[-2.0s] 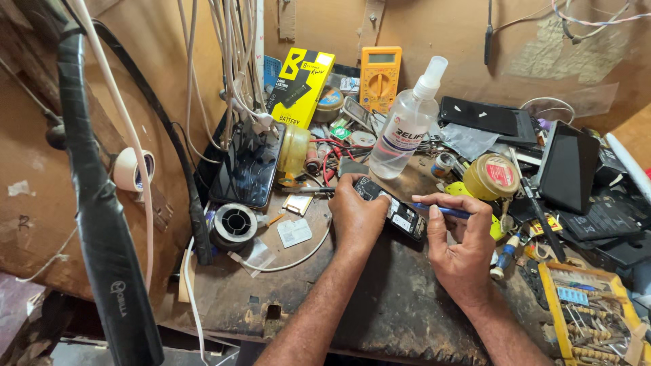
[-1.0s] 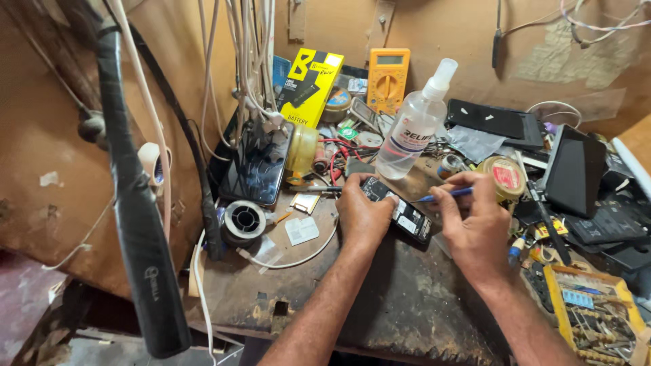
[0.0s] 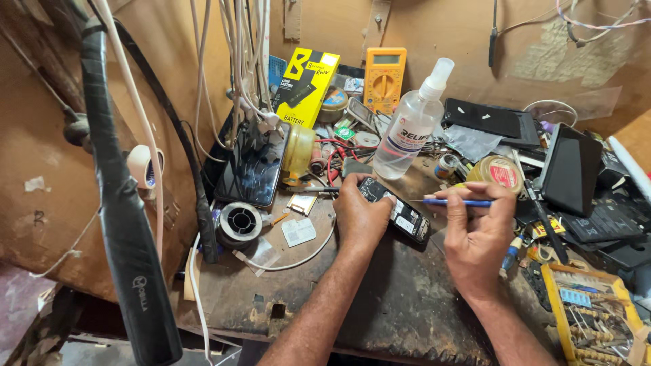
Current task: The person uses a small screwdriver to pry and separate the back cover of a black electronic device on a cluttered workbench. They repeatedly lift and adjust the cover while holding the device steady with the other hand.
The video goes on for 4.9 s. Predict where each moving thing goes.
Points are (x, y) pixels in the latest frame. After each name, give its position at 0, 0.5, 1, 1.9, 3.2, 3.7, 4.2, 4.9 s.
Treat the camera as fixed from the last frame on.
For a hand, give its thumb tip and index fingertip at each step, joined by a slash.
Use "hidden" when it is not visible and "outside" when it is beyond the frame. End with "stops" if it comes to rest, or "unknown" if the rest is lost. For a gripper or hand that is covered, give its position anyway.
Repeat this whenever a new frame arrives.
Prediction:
small blue screwdriver: (454, 202) (437, 214) (432, 211) (437, 219) (430, 205) (430, 197) (445, 188) (452, 199)
right hand: (451, 196)/(469, 187) (419, 212)/(423, 207) (416, 209)/(418, 205) (421, 213)/(422, 205) (409, 204)/(413, 201) (419, 194)/(427, 192) (433, 186)/(441, 194) (433, 203)/(436, 200)

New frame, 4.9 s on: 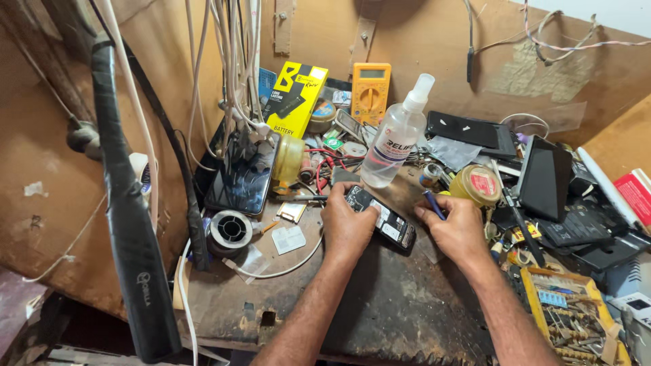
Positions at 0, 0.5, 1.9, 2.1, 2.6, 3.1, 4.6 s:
small blue screwdriver: (436, 206) (426, 205) (445, 193) (449, 190) (428, 203) (435, 204) (424, 204)
right hand: (419, 211)/(422, 208) (406, 211)/(424, 213) (430, 187)/(435, 184) (441, 191)/(437, 198) (412, 208)/(425, 209) (420, 208)/(425, 206) (414, 207)/(421, 205)

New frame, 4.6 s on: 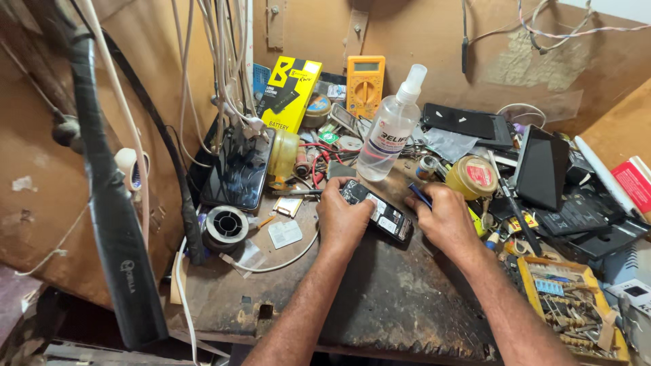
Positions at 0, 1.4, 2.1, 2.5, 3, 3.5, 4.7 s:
small blue screwdriver: (422, 197) (415, 196) (415, 197) (413, 197) (417, 197) (434, 185) (431, 192)
right hand: (411, 200)/(419, 198) (394, 200)/(396, 204) (394, 199)/(398, 200) (396, 199)/(398, 200) (398, 198)/(398, 203) (417, 187)/(414, 189) (429, 190)/(452, 168)

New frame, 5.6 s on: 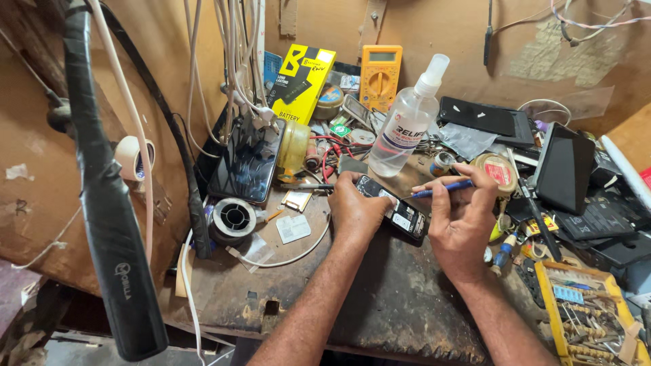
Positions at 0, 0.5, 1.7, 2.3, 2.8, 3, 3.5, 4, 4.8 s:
small blue screwdriver: (439, 189) (427, 173) (423, 177) (424, 177) (421, 175) (423, 177) stops
right hand: (437, 185)/(458, 167) (421, 173)/(431, 164) (413, 182)/(425, 163) (409, 177)/(433, 164) (407, 183)/(423, 162) (409, 175)/(433, 161) (411, 183)/(428, 166) (410, 180)/(424, 163) (414, 180)/(429, 165)

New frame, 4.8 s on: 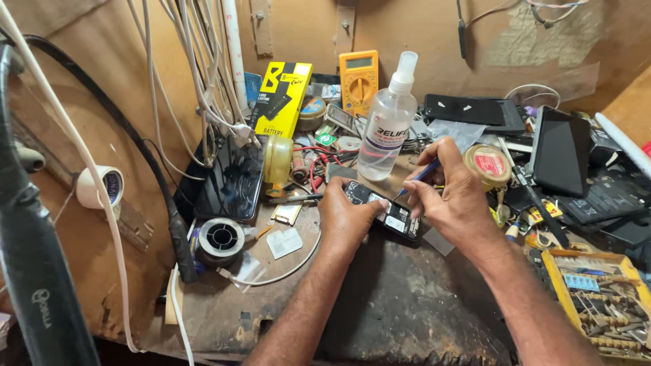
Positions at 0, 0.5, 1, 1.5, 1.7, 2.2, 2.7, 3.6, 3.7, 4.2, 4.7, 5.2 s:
black phone with exposed back: (384, 210) (382, 208) (384, 209) (383, 209) (383, 206) (380, 201) stops
small blue screwdriver: (419, 177) (416, 175) (416, 175) (415, 174) (417, 174) (417, 167) (412, 169) (415, 158) (412, 165) (409, 164) stops
left hand: (384, 203)/(352, 187) (383, 202)/(353, 186) (383, 201)/(354, 185) (384, 200)/(355, 184) (384, 200)/(354, 183) (381, 193)/(351, 176) (380, 195)/(350, 179) (387, 183)/(359, 163) (384, 185)/(357, 167) (385, 185)/(357, 169) (382, 190)/(356, 175) (380, 191)/(354, 175)
right hand: (406, 180)/(419, 163) (397, 176)/(420, 161) (402, 180)/(416, 160) (403, 176)/(417, 160) (401, 175)/(428, 157) (406, 174)/(419, 152) (400, 172)/(415, 153) (405, 160)/(420, 143) (402, 160)/(420, 141) (388, 159)/(416, 139) (393, 163)/(417, 141) (398, 169)/(412, 148)

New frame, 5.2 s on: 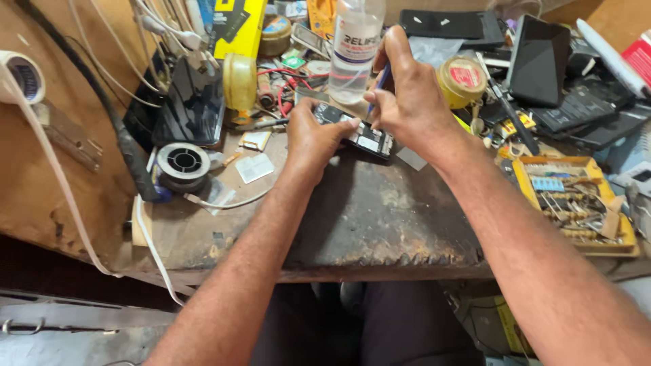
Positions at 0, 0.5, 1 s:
black phone with exposed back: (354, 131) (355, 133) (332, 139)
small blue screwdriver: (379, 86) (413, 81) (415, 131)
left hand: (357, 124)/(329, 110) (353, 125)/(328, 108) (332, 124)/(306, 91)
right hand: (372, 94)/(384, 67) (403, 72)/(423, 58) (411, 131)/(417, 122)

